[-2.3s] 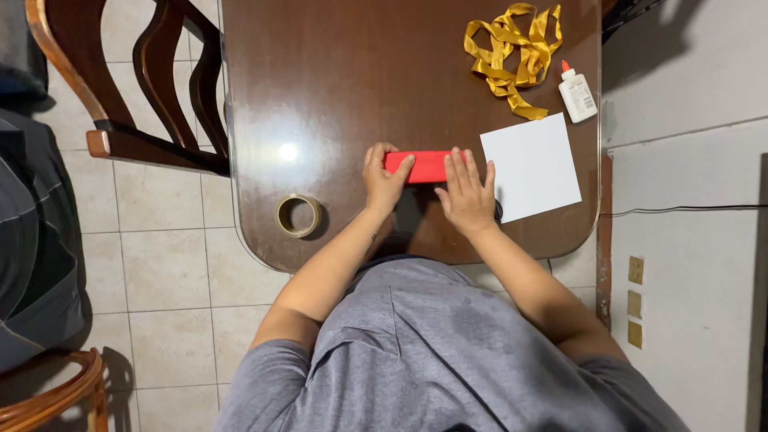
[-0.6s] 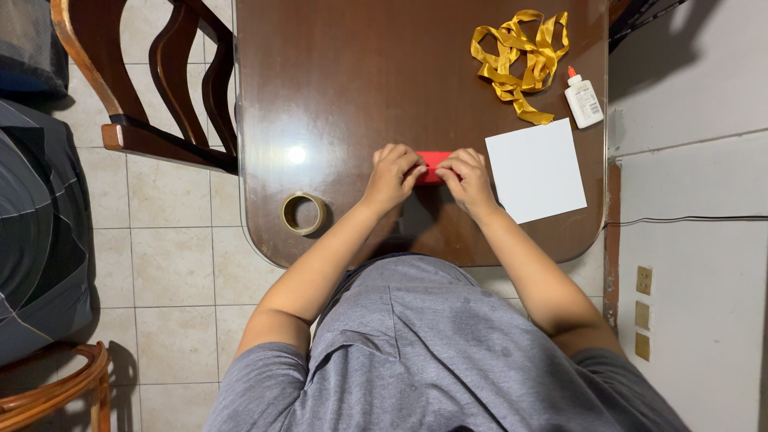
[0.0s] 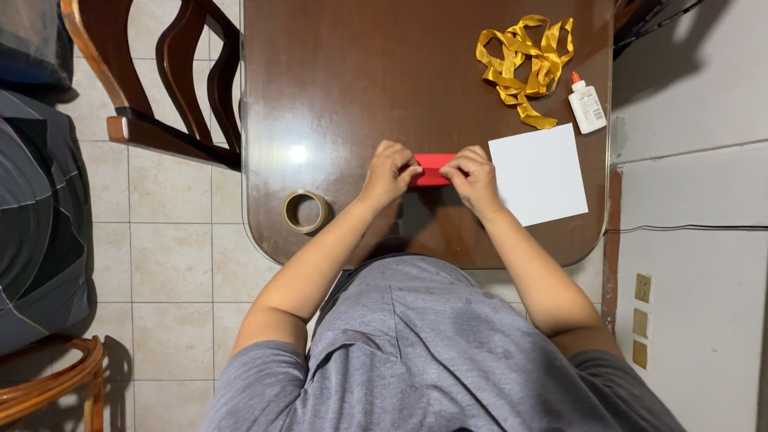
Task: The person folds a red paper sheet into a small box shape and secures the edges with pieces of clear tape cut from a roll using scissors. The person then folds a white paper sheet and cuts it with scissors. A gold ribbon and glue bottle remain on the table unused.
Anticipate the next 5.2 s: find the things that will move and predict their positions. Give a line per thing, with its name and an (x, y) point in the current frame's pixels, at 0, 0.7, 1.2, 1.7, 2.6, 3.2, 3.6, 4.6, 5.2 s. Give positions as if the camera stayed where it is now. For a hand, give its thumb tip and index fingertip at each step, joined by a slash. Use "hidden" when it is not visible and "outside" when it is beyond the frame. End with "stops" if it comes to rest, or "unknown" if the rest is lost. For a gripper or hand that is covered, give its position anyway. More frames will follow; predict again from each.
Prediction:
roll of clear tape: (307, 211) (298, 205) (384, 166) (424, 185) (335, 200) (343, 199) (360, 209) (366, 214) (311, 201)
black-handled scissors: hidden (475, 190) (496, 161) (473, 175) (408, 232) (429, 199) (427, 197) (428, 202) (459, 216)
left hand: (421, 169)/(411, 165) (330, 215)/(305, 181) (373, 188)/(364, 141) (405, 189)/(405, 153) (312, 150)/(314, 154) (354, 173)/(344, 147) (377, 184)/(375, 158) (387, 190)/(388, 160) (332, 191)/(340, 164)
right hand: (445, 168)/(448, 170) (477, 200)/(484, 195) (479, 156)/(480, 136) (445, 159)/(447, 141) (411, 252)/(391, 202) (433, 226)/(423, 188) (438, 229)/(421, 187) (436, 228)/(421, 197) (473, 229)/(473, 216)

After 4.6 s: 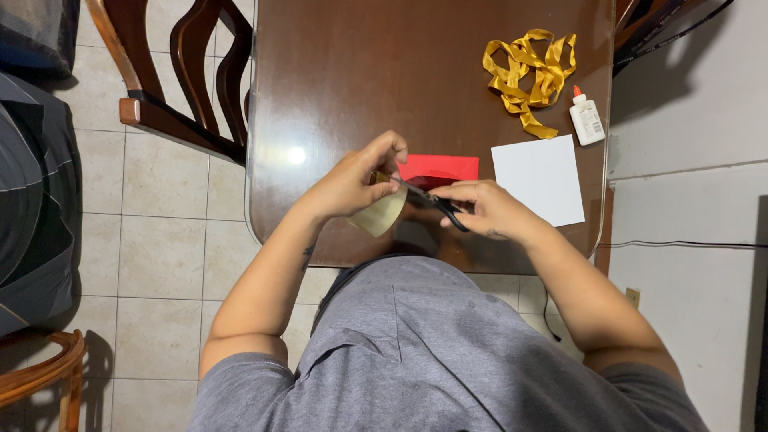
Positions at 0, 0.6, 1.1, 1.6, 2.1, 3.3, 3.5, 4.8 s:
red paper-wrapped box: (437, 169) (437, 169) (437, 169) (444, 167) (451, 170) (455, 169) stops
roll of clear tape: (378, 208) (316, 197) (324, 192) stops
black-handled scissors: (436, 202) (459, 221) (468, 222) stops
left hand: (398, 187)/(402, 157) (337, 188)/(347, 162) (391, 184)/(398, 154) (426, 178)/(437, 132) (443, 174)/(437, 167) (438, 170)/(447, 165) stops
right hand: (442, 227)/(429, 196) (472, 235)/(473, 221) (482, 171)/(485, 166) (473, 166)/(478, 161) (459, 182)/(474, 152) (481, 173)/(481, 172) (473, 174)/(475, 176) (459, 161)/(480, 159)

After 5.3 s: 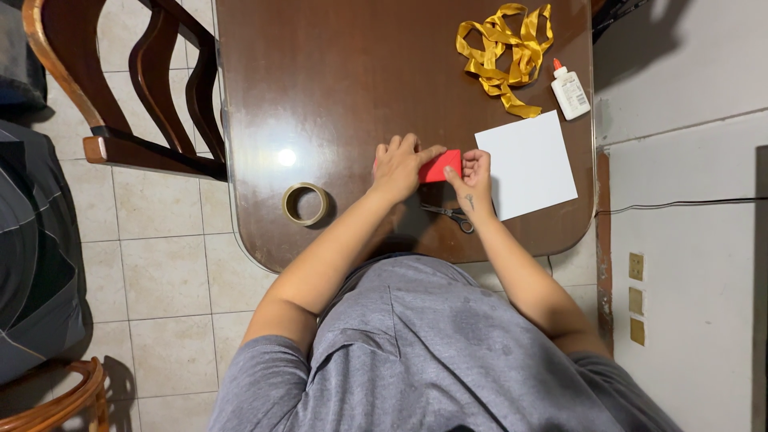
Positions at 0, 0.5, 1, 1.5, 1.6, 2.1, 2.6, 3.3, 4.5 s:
red paper-wrapped box: (432, 167) (430, 170) (380, 174) stops
roll of clear tape: (306, 204) (306, 204) (300, 199) (310, 179) (321, 169) (405, 178) (406, 196) (340, 200) (347, 215)
black-handled scissors: (451, 215) (451, 215) (438, 203) (425, 211) (424, 213) (433, 170) (430, 195) (413, 239) (409, 201)
left hand: (419, 166)/(441, 150) (417, 162)/(434, 148) (289, 171)/(289, 163) (321, 182)/(289, 158) (328, 175)/(289, 149) (395, 199)/(388, 143) (396, 159)/(398, 152) (331, 147)/(328, 142) (373, 181)/(371, 157)
right hand: (447, 169)/(464, 156) (455, 161)/(463, 155) (446, 209)/(449, 201) (432, 213)/(434, 204) (425, 213)/(428, 202) (427, 149)/(422, 135) (419, 171)/(418, 148) (431, 263)/(403, 209) (431, 217)/(409, 188)

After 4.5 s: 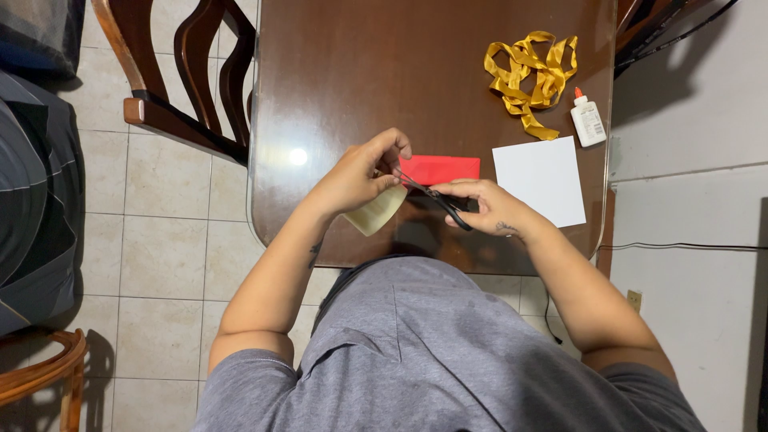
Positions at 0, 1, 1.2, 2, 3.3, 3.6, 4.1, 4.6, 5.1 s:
roll of clear tape: (376, 206) (312, 203) (312, 202) (312, 202) (312, 202) (312, 202) (312, 202) (312, 202) (313, 193)
left hand: (400, 179)/(403, 156) (347, 193)/(347, 167) (388, 190)/(387, 167) (395, 196)/(386, 157) (405, 167)/(400, 149) (396, 165)/(399, 148) (404, 163)/(404, 147) (369, 171)/(367, 155) (331, 195)/(318, 166)
right hand: (448, 224)/(430, 193) (458, 227)/(459, 219) (436, 196)/(436, 194) (423, 161)/(428, 162) (408, 164)/(425, 144) (414, 158)/(419, 154) (408, 196)/(411, 159) (478, 204)/(484, 197) (452, 228)/(456, 211)

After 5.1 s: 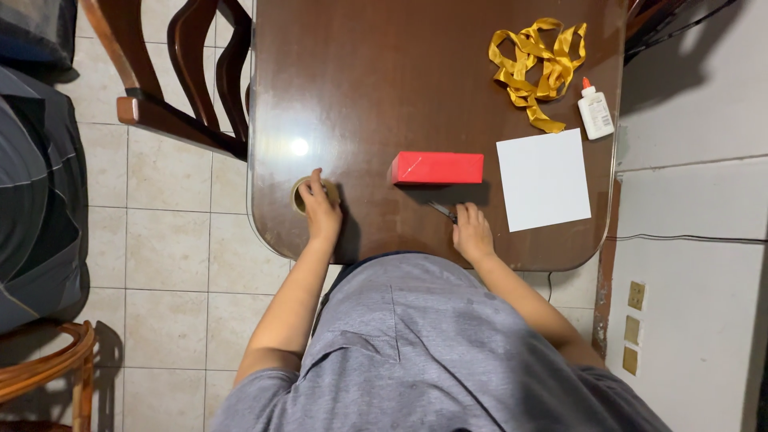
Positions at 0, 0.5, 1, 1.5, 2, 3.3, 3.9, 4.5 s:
roll of clear tape: (314, 196) (395, 171) (427, 198) (422, 202) (390, 194) (374, 218) (379, 218) (362, 211)
black-handled scissors: (450, 214) (440, 215) (471, 202) (465, 198) (441, 236) (439, 220) (442, 213) (487, 217)
left hand: (333, 196)/(319, 167) (387, 191)/(356, 130) (413, 177)/(414, 151) (402, 165)/(404, 169) (364, 146)/(367, 149) (389, 194)/(391, 174) (395, 195)/(402, 173) (367, 193)/(380, 158)
right hand: (456, 227)/(460, 210) (450, 192)/(447, 178) (451, 179)/(452, 166) (440, 185)/(439, 179) (441, 211)/(425, 202) (466, 232)/(443, 204) (462, 226)/(440, 200) (488, 218)/(475, 199)

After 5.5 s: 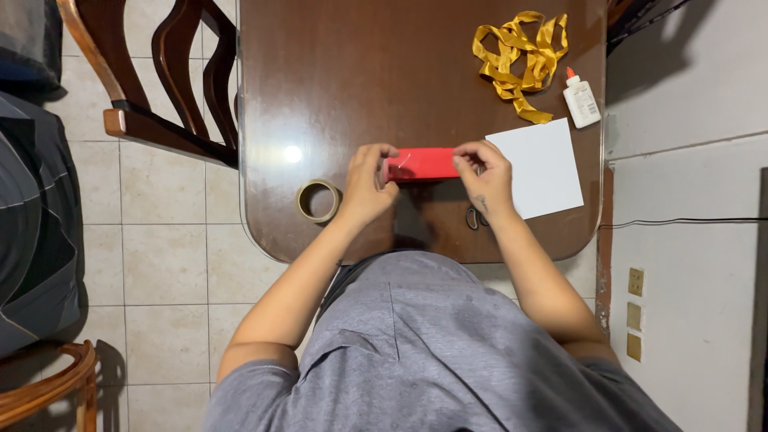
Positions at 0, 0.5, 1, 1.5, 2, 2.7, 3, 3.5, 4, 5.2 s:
left hand: (389, 183)/(392, 153) (403, 188)/(412, 157) (411, 169)/(406, 143) (416, 153)/(410, 153) (416, 152)/(409, 153) (422, 154)/(405, 147) (414, 154)/(406, 145) (427, 174)/(427, 144) (414, 181)/(421, 156) (381, 153)/(394, 171)
right hand: (457, 161)/(458, 157) (435, 161)/(437, 162) (442, 154)/(445, 155) (439, 154)/(443, 154) (437, 155)/(442, 155) (438, 156)/(453, 140) (422, 187)/(423, 156) (428, 188)/(437, 150) (430, 187)/(441, 144) (449, 156)/(443, 173)

